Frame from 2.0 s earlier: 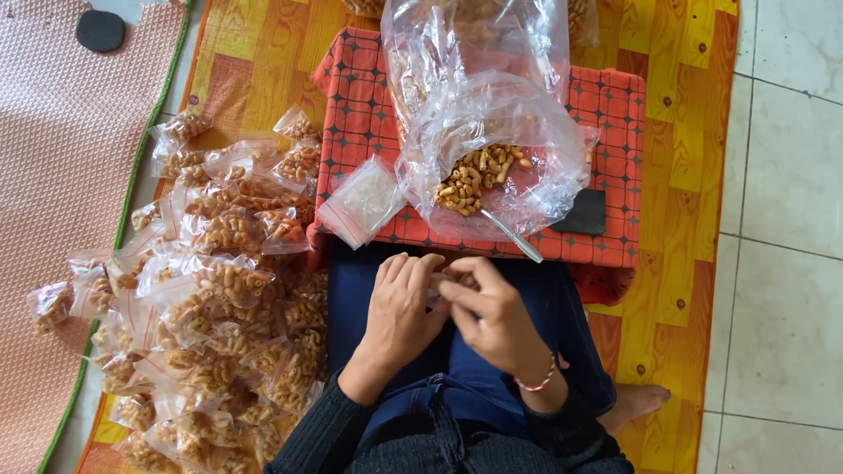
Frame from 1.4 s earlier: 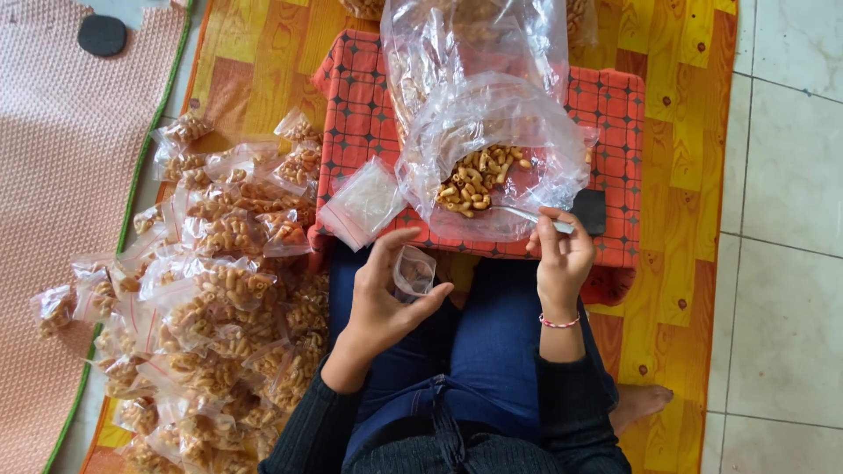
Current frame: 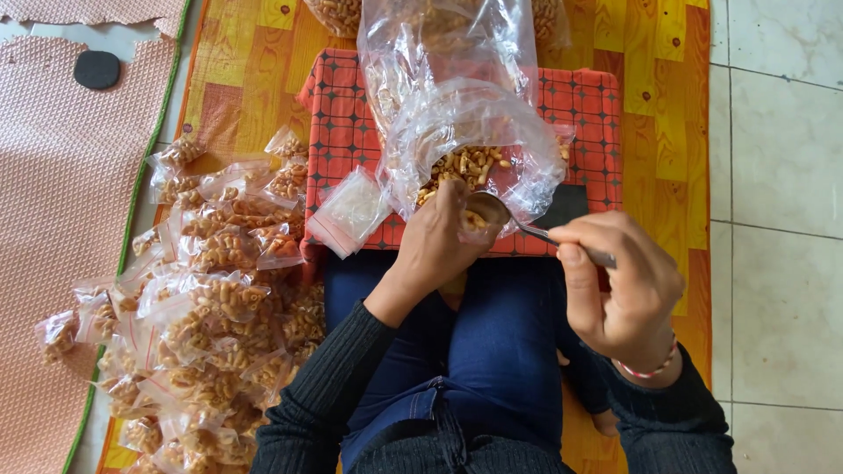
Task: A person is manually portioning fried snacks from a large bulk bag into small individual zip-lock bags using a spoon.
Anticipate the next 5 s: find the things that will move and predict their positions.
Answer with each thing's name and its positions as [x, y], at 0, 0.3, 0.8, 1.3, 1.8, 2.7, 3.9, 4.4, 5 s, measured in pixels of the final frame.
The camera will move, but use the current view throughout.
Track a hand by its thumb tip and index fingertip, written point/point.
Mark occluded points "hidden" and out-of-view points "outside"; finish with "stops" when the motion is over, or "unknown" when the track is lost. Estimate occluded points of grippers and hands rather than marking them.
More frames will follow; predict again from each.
metal spoon: [537, 233] [536, 222] [535, 209] [513, 226] [550, 235] [512, 219] [519, 258] [510, 261] [501, 218]
small clear zip-lock bag: [477, 222] [472, 225] [423, 247] [410, 255] [434, 257] [422, 257] [439, 264] [433, 260] [421, 262]
left hand: [497, 226]/[462, 191] [500, 239]/[470, 203] [464, 239]/[432, 224] [451, 253]/[416, 239] [464, 259]/[430, 237] [444, 257]/[421, 243] [452, 268]/[431, 246] [453, 267]/[426, 243] [441, 265]/[415, 246]
right hand: [564, 232]/[551, 231] [485, 248]/[478, 245] [571, 221]/[561, 217] [549, 234]/[538, 230] [614, 234]/[602, 230] [546, 224]/[537, 220] [577, 252]/[566, 250] [548, 267]/[535, 265] [535, 220]/[527, 216]

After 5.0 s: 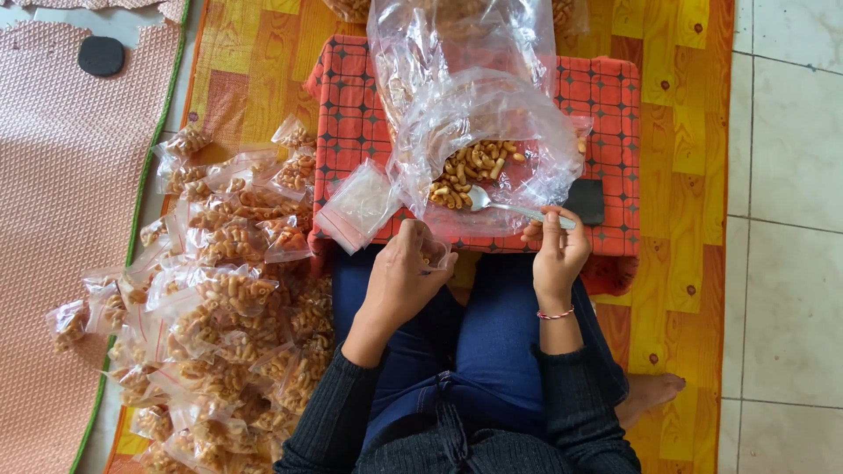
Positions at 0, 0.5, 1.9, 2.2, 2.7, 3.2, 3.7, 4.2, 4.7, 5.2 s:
metal spoon: [516, 209] [531, 223] [506, 211] [518, 212] [521, 256] [486, 284] [507, 265] [502, 206] [511, 215] [561, 241]
small clear zip-lock bag: [433, 255] [435, 255] [435, 255] [435, 255] [442, 258] [446, 261] [427, 258] [427, 260] [432, 257] [459, 247]
left hand: [453, 258]/[428, 238] [457, 259]/[430, 239] [458, 262]/[433, 239] [459, 264]/[433, 240] [460, 262]/[432, 236] [466, 266]/[438, 243] [456, 259]/[424, 239] [454, 261]/[426, 243] [463, 256]/[436, 236] [475, 253]/[453, 219]
right hand: [552, 213]/[543, 208] [583, 224]/[572, 219] [537, 217]/[529, 211] [559, 217]/[550, 211] [567, 258]/[557, 256] [506, 289]/[495, 291] [544, 275]/[532, 278] [533, 217]/[524, 213] [550, 220]/[541, 215] [622, 241]/[612, 236]

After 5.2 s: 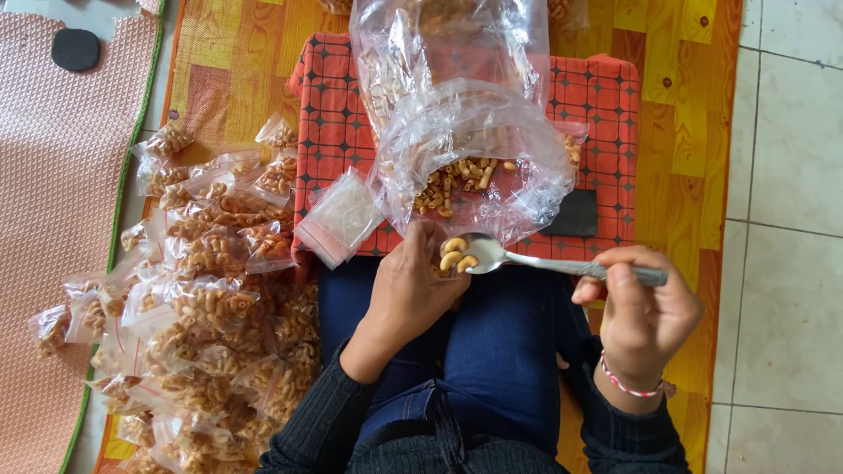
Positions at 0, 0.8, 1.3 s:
metal spoon: [551, 265] [523, 227] [498, 221]
small clear zip-lock bag: [445, 267] [422, 270] [420, 270]
left hand: [462, 273]/[439, 238] [451, 270]/[423, 245] [443, 272]/[421, 246]
right hand: [613, 268]/[603, 262] [557, 233]/[545, 230] [531, 227]/[526, 219]

